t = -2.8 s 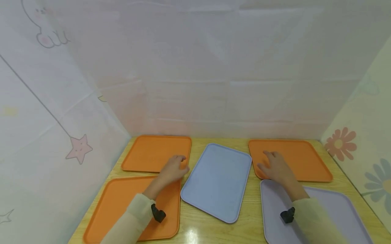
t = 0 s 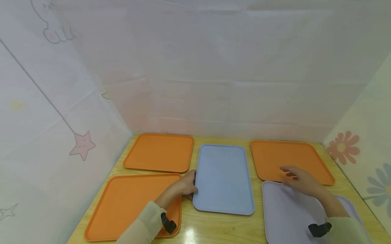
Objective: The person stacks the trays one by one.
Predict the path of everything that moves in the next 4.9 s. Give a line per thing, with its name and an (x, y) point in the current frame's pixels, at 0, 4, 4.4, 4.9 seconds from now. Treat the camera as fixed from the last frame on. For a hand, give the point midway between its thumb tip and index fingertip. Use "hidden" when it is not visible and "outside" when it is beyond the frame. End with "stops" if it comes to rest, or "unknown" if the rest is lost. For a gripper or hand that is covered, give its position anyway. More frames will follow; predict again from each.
lavender tray: (315, 220) hidden (250, 173) (238, 165)
left hand: (192, 181) (193, 181) (194, 178) (195, 171)

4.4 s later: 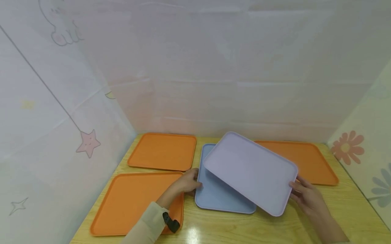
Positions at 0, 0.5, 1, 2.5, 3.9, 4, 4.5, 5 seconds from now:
lavender tray: (251, 171) (239, 164) (232, 159) (226, 173) stops
left hand: (196, 177) (197, 169) (199, 162) (192, 161) (197, 161) stops
right hand: (287, 179) (272, 174) (264, 173) (253, 166) (249, 170) stops

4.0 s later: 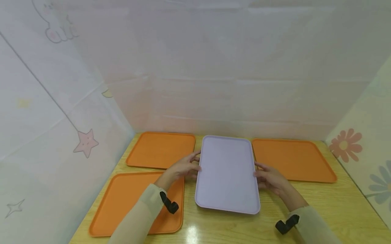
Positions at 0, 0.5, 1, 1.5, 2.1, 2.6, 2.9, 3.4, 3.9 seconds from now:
left hand: (197, 160) (198, 160) (198, 162) (197, 165) stops
right hand: (248, 168) (247, 167) (246, 168) (245, 170) (245, 169) (263, 161) (282, 159) (302, 157) (312, 156)

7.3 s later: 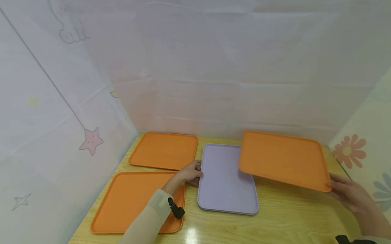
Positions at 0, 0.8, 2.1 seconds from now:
orange tray: hidden (259, 153) (232, 156)
left hand: (198, 168) (206, 163) (203, 161)

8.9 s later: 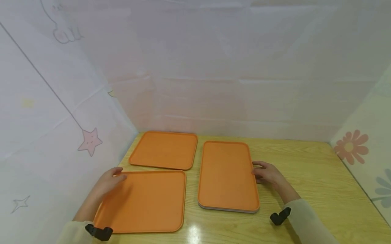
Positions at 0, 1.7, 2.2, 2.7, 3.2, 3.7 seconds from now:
orange tray: (143, 201) (143, 201) (143, 198) (148, 184) (174, 167) (195, 160)
left hand: (119, 171) (105, 187) (102, 182) (104, 179) (129, 172) (155, 168)
right hand: (247, 168) (247, 168) (247, 168) (251, 166) (245, 168) (228, 172)

